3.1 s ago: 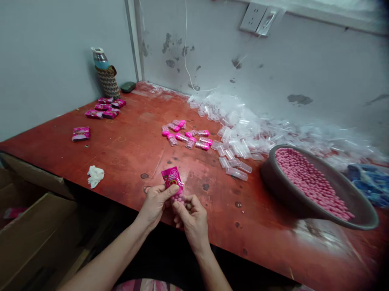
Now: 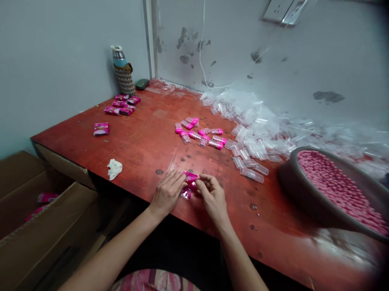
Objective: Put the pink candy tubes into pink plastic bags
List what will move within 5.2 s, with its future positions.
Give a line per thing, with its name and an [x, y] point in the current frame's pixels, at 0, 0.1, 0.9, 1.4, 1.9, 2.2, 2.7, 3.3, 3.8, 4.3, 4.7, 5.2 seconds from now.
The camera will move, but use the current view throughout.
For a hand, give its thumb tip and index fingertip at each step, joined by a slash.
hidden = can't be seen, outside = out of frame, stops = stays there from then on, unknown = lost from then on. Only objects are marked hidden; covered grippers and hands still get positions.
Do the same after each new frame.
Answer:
pink plastic bag: [190, 182] [195, 180] [179, 177] [174, 171] [177, 169] [182, 170] [188, 168] [187, 173] [11, 178] hidden hidden hidden
pink-capped candy tube: [215, 144] [215, 144] [213, 142] [214, 170] [191, 186] [191, 186] [195, 184] [193, 187] outside hidden hidden hidden
left hand: [185, 185]/[189, 176] [188, 187]/[190, 173] [181, 173]/[180, 179] [175, 168]/[174, 169] [176, 168]/[175, 170] [184, 169]/[183, 175] [195, 175]/[194, 181] [195, 184]/[197, 187] [76, 174]/[103, 162] [185, 185]/[187, 177] [191, 185]/[192, 177] [187, 177]/[185, 183]
right hand: [199, 182]/[200, 177] [199, 178]/[201, 173] [212, 146]/[209, 141] [212, 170]/[219, 172] [189, 193]/[189, 190] [189, 191]/[189, 188] [192, 190]/[193, 188] [198, 194]/[200, 187] [207, 187]/[206, 186] [204, 187]/[203, 188] [198, 177]/[200, 170] [215, 135]/[216, 134]

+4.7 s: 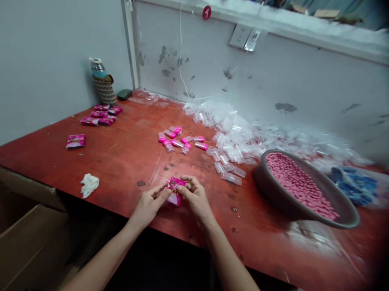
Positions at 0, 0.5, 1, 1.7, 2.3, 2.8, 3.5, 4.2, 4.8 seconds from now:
pink plastic bag: [175, 189] [166, 189] [154, 182] [155, 180] [165, 176] [168, 176] [169, 177] [176, 179] [170, 178]
pink-capped candy tube: [201, 145] [202, 144] [191, 172] [172, 194] [171, 195] [173, 195] [174, 192] [178, 197] [174, 197]
pink-capped candy tube: [185, 149] [185, 149] [168, 162] stops
left hand: [172, 195]/[173, 187] [168, 187]/[167, 194] [155, 181]/[155, 182] [153, 179]/[152, 180] [165, 182]/[167, 185] [173, 186]/[173, 192] [176, 186]/[176, 195] [178, 191]/[179, 200] [175, 189]/[177, 198]
right hand: [179, 186]/[181, 179] [196, 143]/[198, 142] [196, 171]/[193, 163] [170, 202]/[169, 204] [169, 199]/[166, 202] [172, 200]/[169, 205] [173, 199]/[170, 203] [179, 199]/[175, 208] [175, 201]/[171, 209]

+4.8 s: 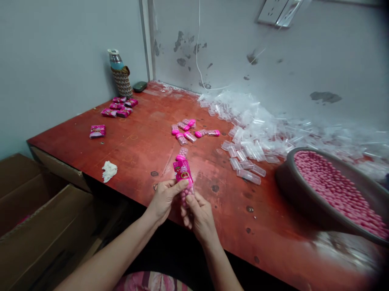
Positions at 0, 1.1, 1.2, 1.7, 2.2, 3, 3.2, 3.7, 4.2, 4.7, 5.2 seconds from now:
pink plastic bag: [182, 171] [189, 176] [187, 176] [181, 179] [182, 183] outside hidden hidden hidden hidden hidden
pink-capped candy tube: [187, 190] [191, 192] [189, 191] [186, 192] [184, 193] outside hidden hidden hidden hidden hidden
pink plastic bag: [180, 188] [180, 188] [180, 188] [180, 188] [180, 188] [180, 188] [180, 188] [183, 185] [176, 181] [155, 168] [167, 162]
pink-capped candy tube: [182, 154] [182, 154] [182, 154] [182, 154] [182, 154] [182, 154] [182, 154] [182, 154] [182, 154] [181, 153] [176, 178]
left hand: [188, 183]/[190, 192] [183, 184]/[190, 192] [184, 183]/[189, 192] [185, 185]/[186, 195] [184, 187]/[187, 200] [43, 181]/[76, 161] [163, 189]/[163, 173] [179, 184]/[184, 178] [175, 179]/[176, 185] [155, 164]/[156, 169] [166, 161]/[166, 165]
right hand: [188, 195]/[183, 202] [191, 196]/[189, 205] [190, 195]/[189, 205] [186, 197]/[184, 207] [185, 197]/[182, 205] [199, 189]/[195, 191] [201, 190]/[198, 194] [192, 184]/[193, 181] [180, 173]/[179, 168] [183, 157]/[181, 157] [175, 181]/[173, 184]

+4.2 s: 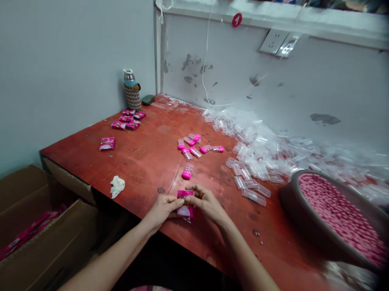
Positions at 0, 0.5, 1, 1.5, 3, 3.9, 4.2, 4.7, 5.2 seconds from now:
pink plastic bag: [185, 202] [165, 186] [177, 181] [187, 180] [43, 208] hidden hidden hidden hidden
pink-capped candy tube: [187, 172] [189, 170] [185, 199] [193, 197] [44, 202] hidden hidden hidden hidden
pink plastic bag: hidden [187, 205] [187, 205] [187, 205] [187, 205] [194, 204] [188, 198] [172, 189] [171, 186]
pink-capped candy tube: [218, 149] [218, 149] [218, 149] [218, 149] [218, 149] [218, 149] [218, 149] [216, 147] [198, 185]
left hand: [185, 200]/[185, 206] [164, 183]/[165, 188] [176, 181]/[175, 184] [193, 188]/[191, 193] [143, 194]/[142, 183] [191, 200]/[194, 191] [191, 195]/[193, 199] [174, 183]/[172, 189] [168, 180]/[169, 182]
right hand: [189, 194]/[188, 188] [191, 174]/[188, 174] [185, 202]/[182, 205] [192, 203]/[189, 206] [203, 195]/[200, 201] [201, 196]/[203, 190] [194, 191]/[195, 185] [215, 142]/[219, 143] [200, 186]/[202, 175]

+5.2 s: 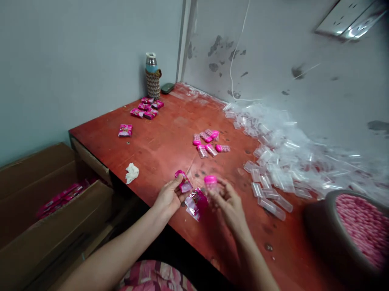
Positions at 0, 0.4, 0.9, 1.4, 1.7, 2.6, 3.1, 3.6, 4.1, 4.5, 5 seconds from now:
pink plastic bag: [183, 182] [190, 186] [194, 187] [197, 190] [198, 193] [179, 192] hidden hidden hidden hidden hidden
pink-capped candy tube: [211, 186] [202, 212] [202, 213] [204, 215] [204, 214] [185, 207] hidden hidden hidden hidden hidden
pink plastic bag: [196, 204] [196, 204] [196, 204] [196, 204] [196, 204] [196, 204] [196, 204] [203, 202] [192, 198] [178, 188] [185, 179]
pink-capped candy tube: [202, 151] [202, 151] [202, 151] [202, 151] [202, 151] [202, 151] [202, 151] [202, 151] [202, 151] [203, 150] [197, 201]
left hand: [181, 176]/[181, 178] [189, 181]/[188, 184] [197, 194]/[196, 195] [200, 203]/[200, 203] [200, 205]/[200, 207] [175, 200]/[177, 202] [195, 205]/[197, 192] [198, 203]/[203, 195] [193, 198]/[191, 204] [180, 185]/[179, 189] [183, 177]/[183, 179]
right hand: [215, 188]/[217, 177] [199, 215]/[207, 200] [197, 218]/[210, 200] [197, 219]/[211, 196] [197, 218]/[211, 196] [196, 213]/[203, 197] [217, 211]/[216, 205] [210, 201]/[213, 194] [202, 179]/[200, 178] [200, 149]/[204, 151] [195, 208]/[193, 208]

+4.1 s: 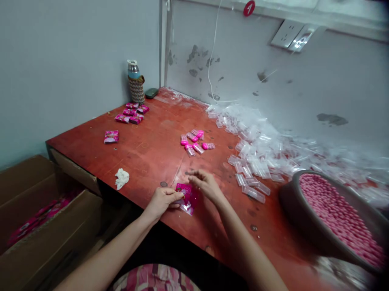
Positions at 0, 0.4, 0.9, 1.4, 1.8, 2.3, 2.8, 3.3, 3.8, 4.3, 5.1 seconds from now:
pink plastic bag: [183, 194] [167, 183] [174, 177] [187, 182] [190, 180] [196, 183] [193, 187] [41, 195] hidden hidden hidden
pink-capped candy tube: [190, 150] [190, 149] [188, 196] [194, 195] [196, 194] [197, 195] [195, 196] [36, 193] hidden hidden hidden
pink plastic bag: hidden [187, 197] [187, 197] [187, 197] [187, 197] [187, 197] [187, 197] [187, 197] [187, 197] [193, 198] [183, 185]
left hand: [184, 193]/[182, 199] [171, 183]/[170, 187] [173, 176]/[173, 178] [187, 181]/[186, 188] [193, 186]/[193, 192] [197, 191]/[197, 197] [197, 196]/[198, 202] [90, 180]/[98, 172] [149, 184]/[146, 171] [189, 196]/[193, 188] [184, 186]/[182, 192]
right hand: [190, 175]/[190, 174] [187, 149]/[192, 150] [186, 201]/[185, 203] [190, 199]/[189, 201] [190, 200]/[190, 200] [194, 196]/[193, 200] [197, 196]/[198, 195] [187, 196]/[184, 200] [207, 200]/[205, 204] [206, 198]/[205, 197] [209, 154]/[206, 148]

